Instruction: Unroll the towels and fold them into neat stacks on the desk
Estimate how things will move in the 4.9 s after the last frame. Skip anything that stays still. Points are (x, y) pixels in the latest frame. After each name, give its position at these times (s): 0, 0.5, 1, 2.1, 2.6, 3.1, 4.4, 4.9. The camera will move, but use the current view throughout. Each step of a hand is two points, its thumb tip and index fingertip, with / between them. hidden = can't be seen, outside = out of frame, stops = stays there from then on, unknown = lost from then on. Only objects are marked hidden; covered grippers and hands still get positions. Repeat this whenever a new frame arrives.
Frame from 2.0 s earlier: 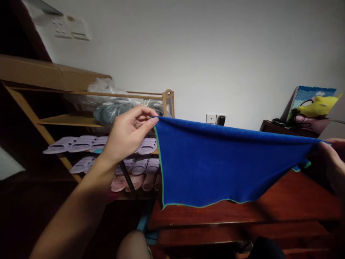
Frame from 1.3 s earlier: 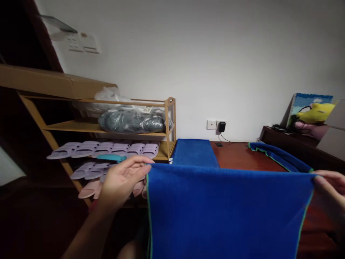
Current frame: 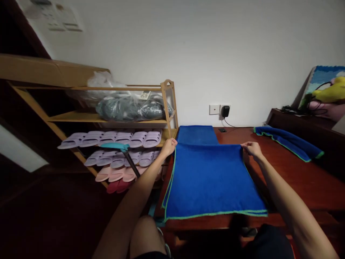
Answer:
blue towel with green trim: (211, 179) (210, 175) (210, 175) (209, 174) (209, 172) (208, 175) (205, 173) (207, 178)
left hand: (179, 141)/(178, 139) (177, 140)/(178, 142) (179, 141)/(180, 142) (192, 151)/(190, 143) (189, 187)/(191, 168) (182, 163)/(181, 152) (189, 146)/(186, 140) (190, 148)/(186, 142)
right hand: (239, 142)/(241, 145) (237, 142)/(238, 145) (234, 143)/(236, 145) (222, 149)/(224, 143) (232, 180)/(231, 165) unknown

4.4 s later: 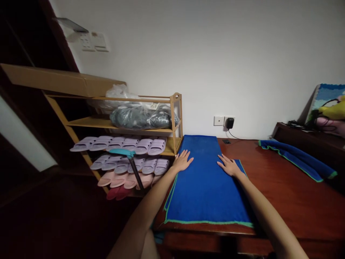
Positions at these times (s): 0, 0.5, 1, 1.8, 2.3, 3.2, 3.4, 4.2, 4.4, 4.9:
blue towel with green trim: (208, 188) (210, 193) (213, 205) (219, 205) (219, 199) (213, 162) (213, 157) (206, 166) stops
folded blue towel: (201, 146) (201, 146) (203, 156) (201, 153) stops
left hand: (192, 158)/(190, 152) (193, 160)/(190, 154) (194, 171)/(191, 163) (184, 162)/(181, 162) (175, 151)/(172, 150) (170, 128)/(166, 128) (170, 123)/(166, 124) (182, 139)/(182, 136) (183, 140)/(183, 137) (185, 146)/(185, 138)

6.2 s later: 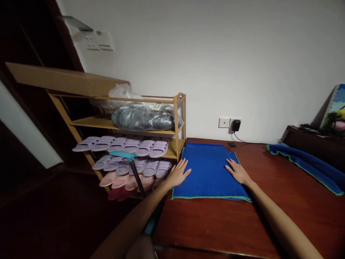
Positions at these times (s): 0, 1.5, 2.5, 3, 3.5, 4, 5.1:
blue towel with green trim: (208, 173) (210, 160) (205, 159) stops
blue towel with green trim: (309, 165) (309, 165) (309, 165) (309, 165) (310, 166) (304, 181) (270, 227)
left hand: (190, 171)/(188, 162) (202, 164)/(201, 156) (202, 166)/(200, 158) (201, 164)/(200, 156) (201, 164)/(200, 156) (199, 165)/(202, 161) (245, 216)/(244, 210)
right hand: (226, 168)/(226, 161) (214, 165)/(217, 157) (250, 174)/(248, 167) (314, 185)/(323, 181) (300, 188)/(308, 193) (285, 201)/(294, 208) outside/(242, 239)

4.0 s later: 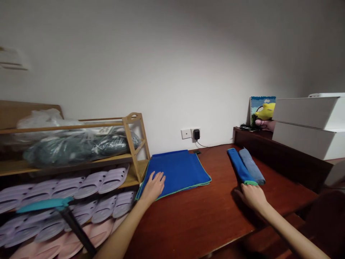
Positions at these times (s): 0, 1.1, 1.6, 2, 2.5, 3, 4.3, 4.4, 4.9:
blue towel with green trim: (240, 167) (214, 215) (204, 221) (194, 222) (187, 215) (177, 214) (193, 217) (192, 218) (198, 216)
left hand: (164, 183)/(167, 177) (204, 216)/(205, 211) (193, 255)/(188, 229) (170, 256)/(169, 230) (164, 258)/(167, 229) outside/(178, 233) (194, 216)/(190, 197) stops
right hand: (236, 187)/(243, 191) outside/(204, 239) (228, 186)/(232, 178) (226, 197)/(226, 188) (217, 176)/(219, 172) (183, 165)/(184, 164) (195, 198)/(191, 189) (191, 209)/(185, 200) (218, 196)/(216, 187)

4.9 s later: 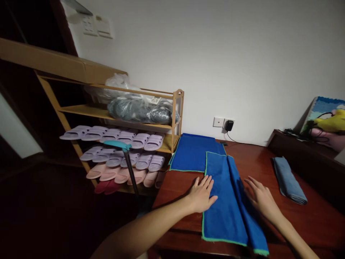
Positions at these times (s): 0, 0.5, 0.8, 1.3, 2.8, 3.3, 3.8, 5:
blue towel with green trim: (229, 199) (231, 199) (232, 199) (235, 199) (240, 199) (240, 199) hidden (236, 198)
light blue towel: (288, 179) (288, 179) (288, 179) (288, 179) (295, 175) (299, 181) stops
right hand: (244, 190)/(242, 181) (251, 200)/(247, 188) (256, 198)/(252, 184) (272, 203)/(266, 193) (290, 186)/(287, 182) (239, 169)/(239, 164) unknown

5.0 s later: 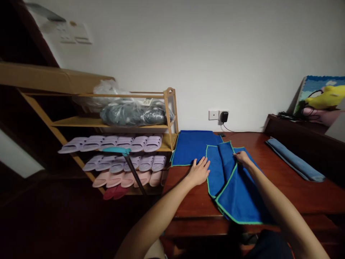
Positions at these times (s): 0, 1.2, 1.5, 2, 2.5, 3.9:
blue towel with green trim: (234, 183) (240, 185) (238, 186) (244, 182) (238, 179) (217, 173)
left hand: (210, 171)/(210, 162) (212, 169)/(214, 165) (211, 150)/(210, 145) (209, 148)/(209, 147) (193, 149)/(189, 149) (199, 223)/(208, 194)
right hand: (231, 154)/(234, 157) (272, 161)/(276, 161) (264, 163)/(262, 158) (269, 157)/(271, 157) unknown

